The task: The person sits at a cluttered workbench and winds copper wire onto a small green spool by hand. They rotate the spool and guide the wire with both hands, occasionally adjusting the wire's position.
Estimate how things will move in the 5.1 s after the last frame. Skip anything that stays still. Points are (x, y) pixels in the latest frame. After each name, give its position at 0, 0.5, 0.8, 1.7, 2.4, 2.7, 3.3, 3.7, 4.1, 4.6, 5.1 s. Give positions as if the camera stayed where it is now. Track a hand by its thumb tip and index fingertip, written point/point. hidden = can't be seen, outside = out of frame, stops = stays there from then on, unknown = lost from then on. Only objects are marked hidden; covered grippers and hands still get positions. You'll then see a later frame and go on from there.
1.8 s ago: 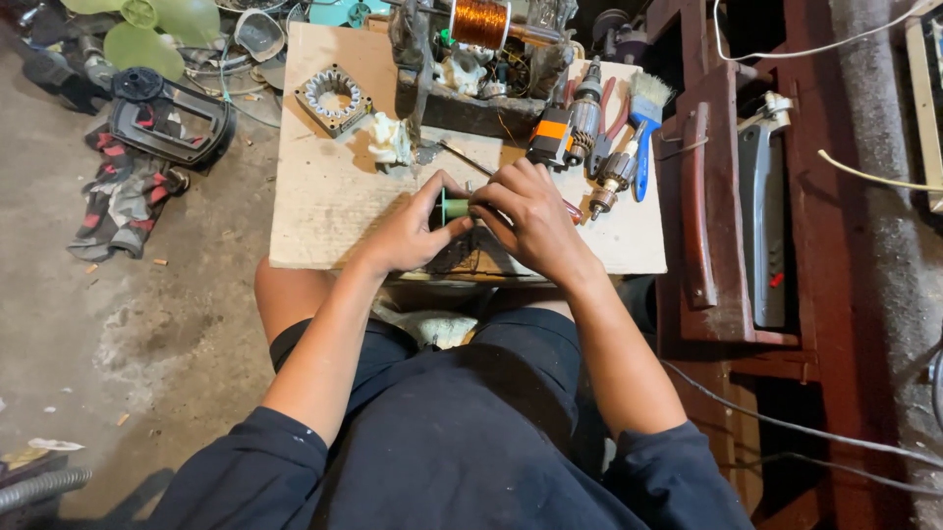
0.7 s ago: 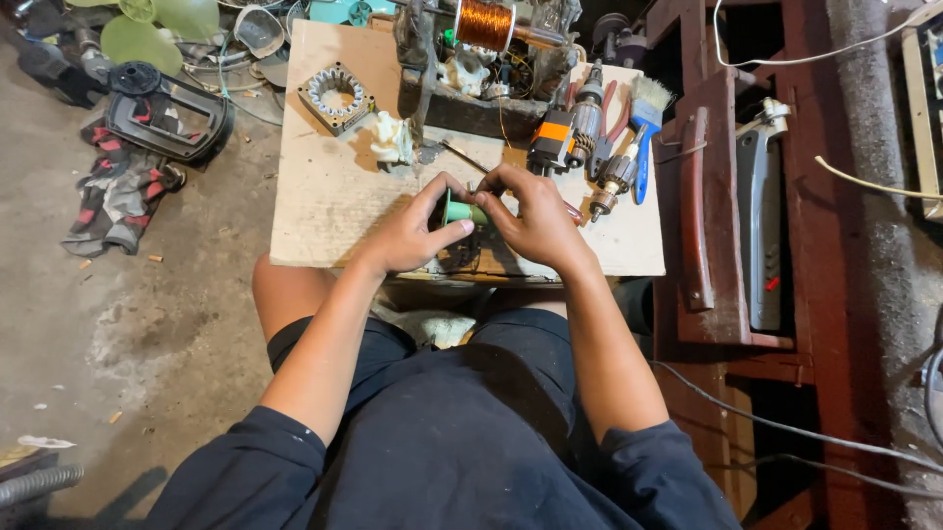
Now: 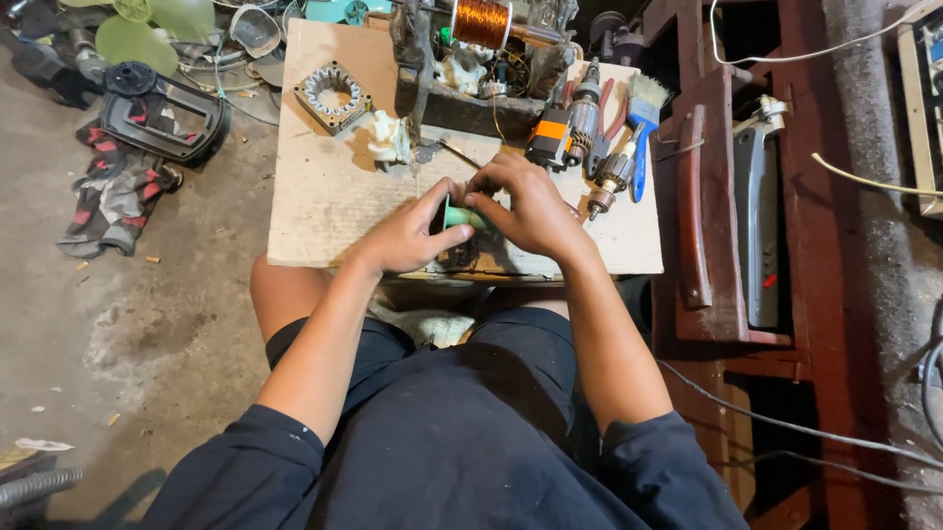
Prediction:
small green spool: (464, 218) (465, 218) (454, 179) (464, 215) (450, 211) (444, 198) (448, 225) (450, 220) (446, 217) (449, 214) (456, 249)
left hand: (473, 235)/(465, 210) (467, 237)/(461, 209) (455, 189)/(450, 173) (466, 212)/(457, 200) (444, 196)/(447, 195) (435, 185)/(435, 183) (455, 225)/(438, 212) (457, 223)/(452, 197) (453, 222)/(451, 200) (450, 215)/(446, 198) (460, 249)/(465, 234)
right hand: (470, 199)/(474, 195) (473, 184)/(474, 180) (470, 194)/(469, 193) (500, 178)/(501, 178) (502, 160)/(499, 153) (513, 169)/(520, 119) (491, 224)/(464, 196) (495, 220)/(475, 210) (487, 222)/(474, 215) (475, 225)/(474, 219) (521, 175)/(511, 165)

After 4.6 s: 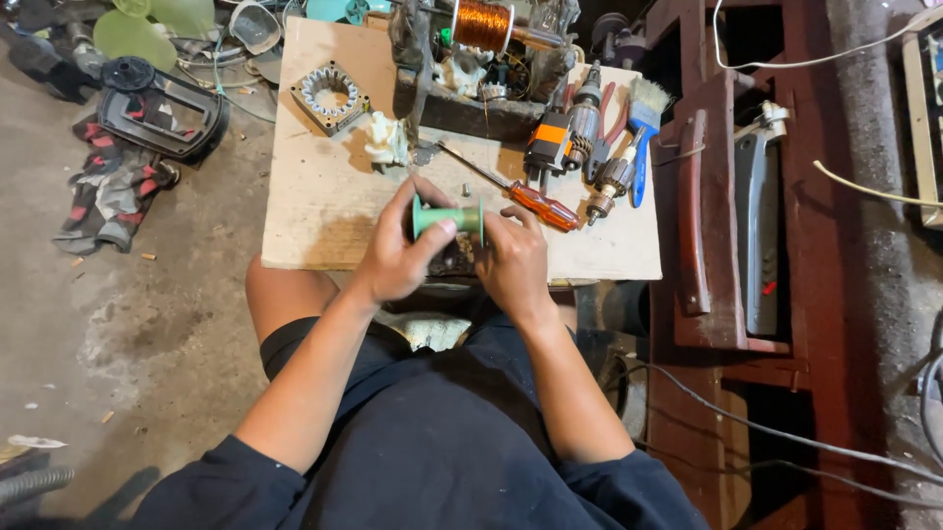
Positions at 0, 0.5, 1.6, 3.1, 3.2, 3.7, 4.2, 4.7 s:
small green spool: (448, 219) (454, 255) (465, 244) (433, 204) (433, 204) (433, 207) (433, 207) (438, 215)
left hand: (449, 220)/(446, 203) (459, 255)/(464, 240) (458, 221)/(460, 230) (430, 200)/(424, 196) (430, 199)/(424, 197) (424, 194)/(417, 199) (419, 193)/(417, 199) (436, 206)/(427, 209)
right hand: (474, 230)/(474, 224) (522, 181)/(512, 170) (495, 206)/(471, 197) (454, 247)/(455, 226) (449, 247)/(452, 228) (451, 246)/(452, 227) (455, 239)/(451, 229) (452, 228)/(450, 226)

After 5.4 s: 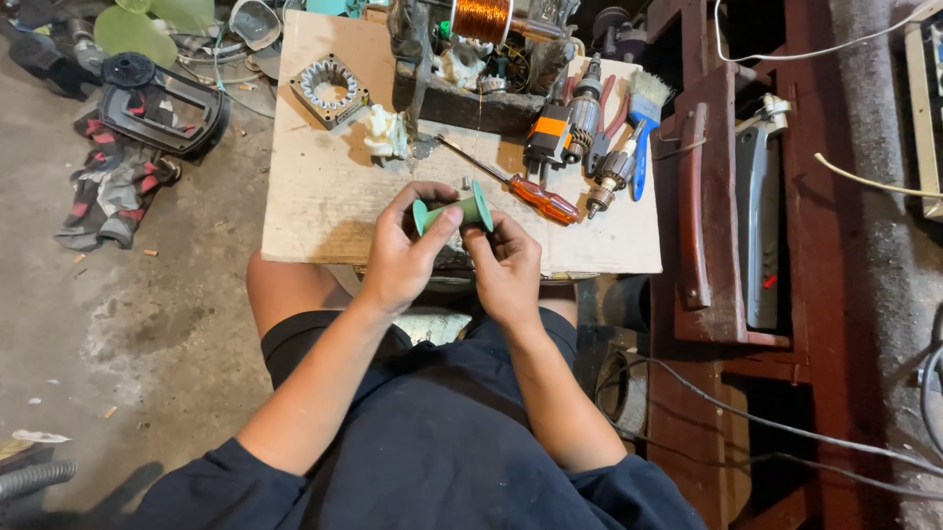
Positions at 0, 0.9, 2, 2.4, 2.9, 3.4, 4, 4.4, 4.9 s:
left hand: (459, 209)/(450, 195) (442, 203)/(451, 197) (458, 213)/(457, 196) (454, 212)/(447, 189) (449, 217)/(434, 194) (461, 220)/(447, 209) (457, 209)/(440, 200) (460, 212)/(447, 202) (471, 236)/(460, 192)
right hand: (467, 221)/(462, 222) (464, 233)/(468, 222) (482, 217)/(485, 222) (476, 216)/(478, 211) (465, 224)/(465, 224) (477, 225)/(478, 230) (472, 221)/(471, 216) (471, 218)/(471, 218) (486, 214)/(482, 212)

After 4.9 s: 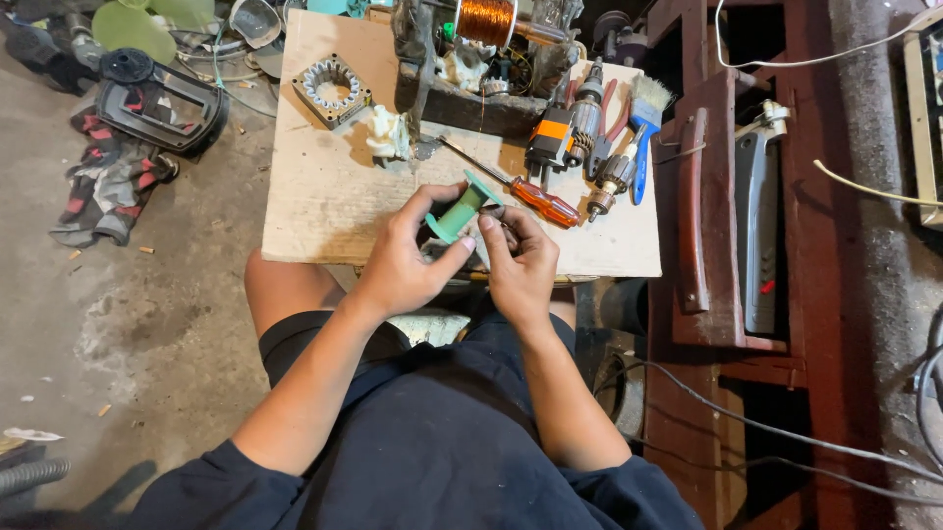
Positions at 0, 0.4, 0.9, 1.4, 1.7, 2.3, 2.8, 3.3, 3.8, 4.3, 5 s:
small green spool: (461, 211) (448, 212) (440, 218) (443, 217) (448, 218) (451, 247) (455, 248) (444, 215) (447, 231) (455, 243) (447, 249)
left hand: (473, 239)/(462, 195) (460, 219)/(456, 195) (449, 223)/(450, 201) (450, 219)/(457, 203) (454, 218)/(461, 206) (452, 243)/(460, 224) (460, 261)/(463, 235) (451, 224)/(439, 203) (449, 226)/(452, 216) (451, 255)/(449, 232) (445, 258)/(452, 235)
right hand: (488, 217)/(483, 215) (481, 230)/(474, 217) (471, 234)/(466, 226) (470, 240)/(463, 234) (465, 240)/(460, 241) (478, 226)/(476, 225) (487, 220)/(489, 220) (468, 244)/(470, 246) (465, 248)/(461, 248) (473, 220)/(482, 224) (473, 216)/(471, 220)

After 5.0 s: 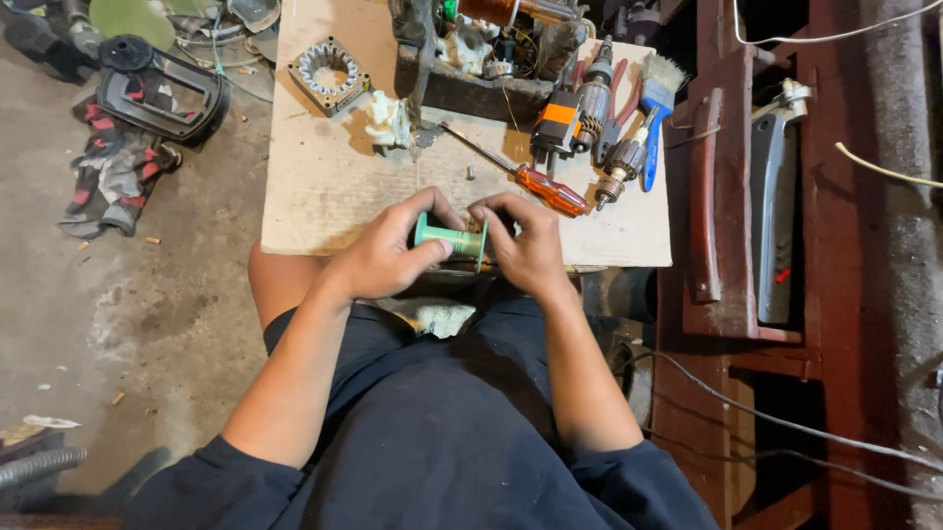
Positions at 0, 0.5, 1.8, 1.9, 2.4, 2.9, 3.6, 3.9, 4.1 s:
small green spool: (451, 240) (452, 209) (444, 182) (450, 177) (455, 191) stops
left hand: (448, 250)/(456, 225) (453, 228)/(447, 202) (438, 193)/(426, 173) (444, 186)/(432, 171) (452, 195)/(457, 175) (460, 201)/(460, 191) (455, 192)/(450, 189) (459, 193)/(451, 182) (455, 191)/(442, 180)
right hand: (478, 206)/(476, 209) (461, 218)/(462, 217) (465, 212)/(460, 216) (478, 201)/(478, 208) (475, 200)/(469, 165) (486, 198)/(471, 170) (466, 202)/(476, 178) stops

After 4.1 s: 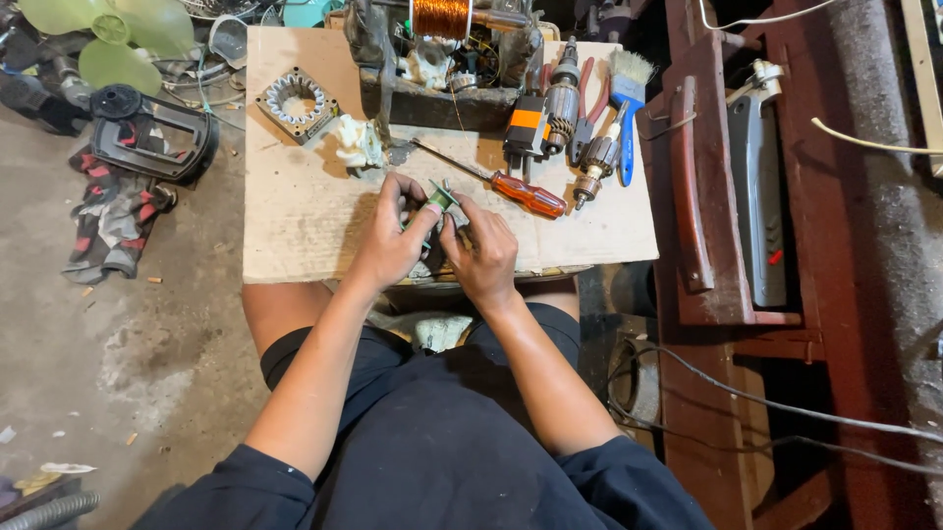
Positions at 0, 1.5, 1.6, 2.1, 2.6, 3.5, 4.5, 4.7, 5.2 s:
small green spool: (433, 208) (435, 216) (433, 213) (422, 200) (419, 191) (416, 197) (434, 210) (440, 222) (441, 234)
left hand: (434, 205)/(420, 195) (453, 219)/(449, 193) (445, 213)/(442, 191) (435, 199)/(430, 178) (432, 194)/(427, 171) (430, 196)/(423, 174) (442, 201)/(443, 193) (436, 202)/(438, 196) (434, 218)/(449, 198)
right hand: (446, 213)/(450, 193) (464, 211)/(463, 201) (460, 209)/(460, 199) (459, 213)/(459, 213) (461, 216)/(459, 212) (457, 214)/(454, 211) (466, 213)/(459, 195) (468, 217)/(457, 194) (458, 221)/(448, 210)

